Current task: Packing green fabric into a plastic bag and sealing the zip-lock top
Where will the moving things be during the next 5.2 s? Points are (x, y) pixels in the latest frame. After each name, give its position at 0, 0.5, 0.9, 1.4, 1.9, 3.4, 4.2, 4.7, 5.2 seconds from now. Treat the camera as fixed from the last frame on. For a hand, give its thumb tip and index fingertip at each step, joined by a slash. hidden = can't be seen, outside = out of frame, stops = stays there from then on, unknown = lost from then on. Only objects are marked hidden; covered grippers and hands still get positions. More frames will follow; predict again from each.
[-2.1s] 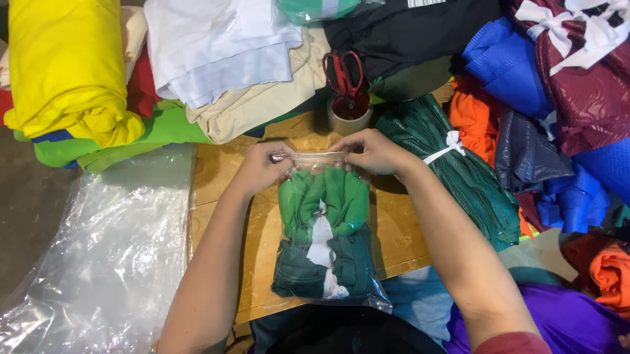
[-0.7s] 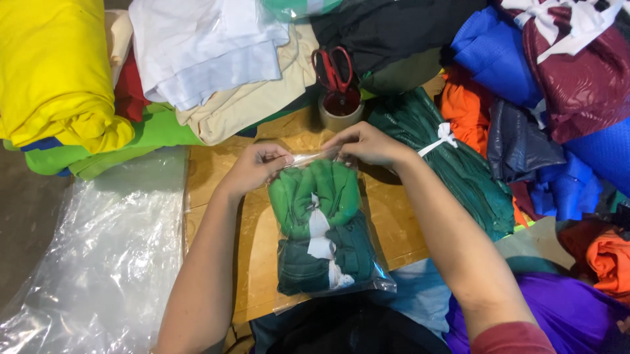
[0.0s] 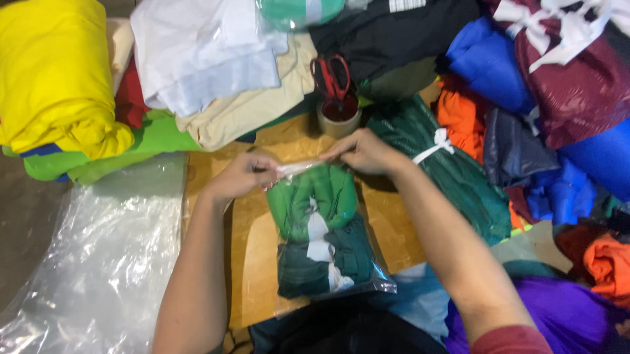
clear plastic bag of green fabric bundles: (319, 230) (320, 232) (322, 229) (323, 227) (328, 240) (329, 226) stops
left hand: (281, 176)/(283, 177) (285, 172)/(290, 166) (279, 170)/(287, 163) (277, 168)/(285, 159) (298, 177)/(306, 168) (291, 166)/(301, 171) (283, 169)/(294, 167) stops
right hand: (341, 156)/(321, 155) (326, 160)/(324, 162) (327, 157)/(324, 160) (328, 158)/(324, 160) (326, 168)/(317, 168) (329, 157)/(318, 153) stops

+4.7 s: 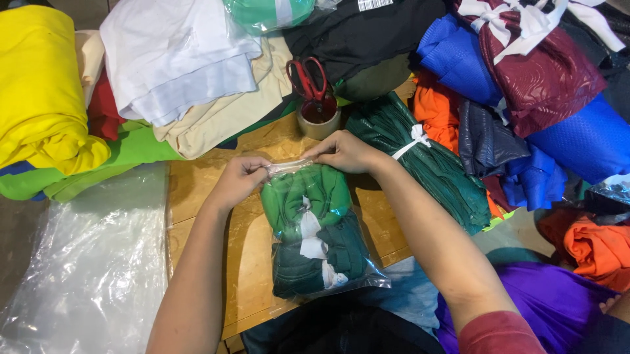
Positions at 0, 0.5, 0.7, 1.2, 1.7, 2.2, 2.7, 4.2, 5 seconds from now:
clear plastic bag of green fabric bundles: (312, 230) (313, 230) (312, 231) (312, 230) (312, 230) (305, 225) (306, 226) (303, 220) (306, 220)
left hand: (264, 174)/(277, 172) (266, 173)/(277, 171) (267, 175)/(280, 171) (268, 172)/(283, 163) (268, 172)/(282, 163) (267, 169)/(281, 158) (264, 166)/(271, 170) (271, 160)/(268, 169) (268, 162)/(266, 170)

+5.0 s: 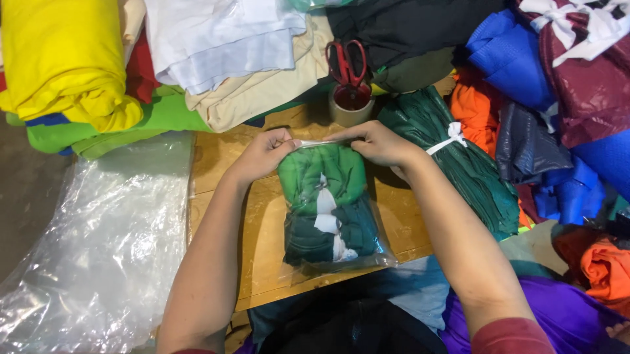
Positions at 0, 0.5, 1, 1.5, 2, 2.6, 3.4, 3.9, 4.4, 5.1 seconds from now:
clear plastic bag of green fabric bundles: (328, 206) (329, 201) (323, 200) (320, 201) (328, 199) (334, 212) (337, 217) stops
left hand: (297, 143)/(293, 151) (302, 140)/(298, 142) (292, 141)/(289, 146) (289, 142)/(289, 145) (301, 139)/(294, 135) (305, 144)/(294, 132) (302, 145)/(304, 133) (314, 151)/(308, 136) (334, 153)/(311, 137) (318, 153)/(314, 139)
right hand: (353, 144)/(325, 138) (350, 123)/(333, 131) (352, 142)/(328, 137) (360, 141)/(339, 133) (347, 122)/(342, 134) (343, 154)/(336, 153) (347, 157)/(340, 169) (354, 153)/(340, 153) stops

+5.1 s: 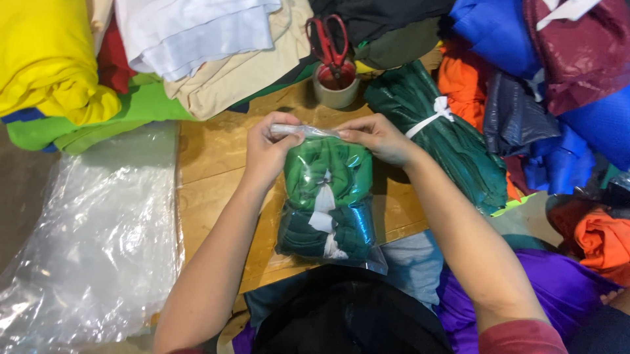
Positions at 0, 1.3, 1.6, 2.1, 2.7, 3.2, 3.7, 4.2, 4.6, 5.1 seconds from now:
clear plastic bag of green fabric bundles: (327, 200) (324, 204) (323, 202) (325, 203) (306, 205) (304, 203) (297, 198) stops
left hand: (302, 136)/(297, 121) (329, 145)/(326, 138) (307, 132)/(312, 132) (300, 138)/(302, 142) (277, 148)/(284, 143) (262, 146)/(267, 140) (256, 136)/(267, 133) (284, 144)/(284, 132) (287, 149)/(284, 138) (271, 139)/(275, 137)
right hand: (335, 133)/(325, 133) (330, 139)/(321, 133) (331, 145)/(321, 138) (328, 141)/(320, 139) (303, 144)/(298, 145) (304, 140)/(299, 143) (305, 141)/(297, 142) (301, 141)/(291, 134) (302, 135)/(293, 133) (309, 146)/(292, 138)

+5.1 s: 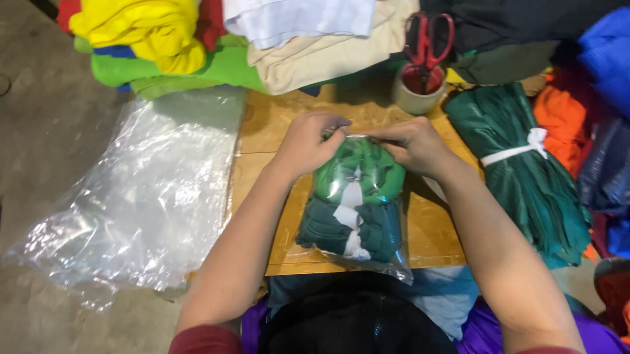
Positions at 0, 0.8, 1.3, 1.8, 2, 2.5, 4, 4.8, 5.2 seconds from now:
clear plastic bag of green fabric bundles: (353, 201) (345, 201) (344, 204) (340, 202) (344, 199) (345, 191) (386, 131) (385, 101) (390, 102)
left hand: (346, 131)/(349, 129) (336, 136)/(340, 134) (347, 136)/(349, 129) (338, 133)/(347, 126) (335, 130)/(344, 122) (327, 124)/(339, 118) (384, 137)/(370, 103) (377, 100)/(367, 60) (380, 96)/(371, 61)
right hand: (379, 147)/(365, 135) (366, 133)/(359, 133) (386, 150)/(373, 144) (393, 142)/(378, 133) (390, 145)/(372, 131) (366, 160)/(360, 127) (412, 135)/(411, 127) (409, 99)/(409, 74) (419, 106)/(420, 70)

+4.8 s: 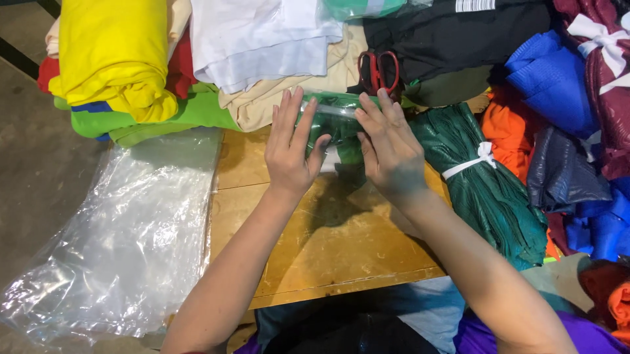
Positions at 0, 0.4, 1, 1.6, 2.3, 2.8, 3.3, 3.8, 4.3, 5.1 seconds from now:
clear plastic bag of green fabric bundles: (338, 134) (342, 134) (335, 136) (337, 133) (337, 148) (343, 152) (339, 154) (340, 155) (339, 162) (326, 174)
left hand: (331, 134)/(316, 100) (333, 130)/(320, 101) (313, 141)/(297, 110) (341, 170)/(329, 132) (339, 132)/(357, 125) (341, 138)/(361, 124) (346, 157)/(363, 100) (319, 121)/(333, 93) (344, 213)/(322, 103) (345, 203)/(327, 111)
right hand: (359, 130)/(354, 109) (368, 135)/(363, 105) (322, 144)/(360, 97) (313, 120)/(366, 87) (329, 157)/(362, 88) (325, 158)/(362, 93) (332, 171)/(364, 99) (340, 173)/(356, 107) (344, 186)/(358, 113) (334, 191)/(345, 128)

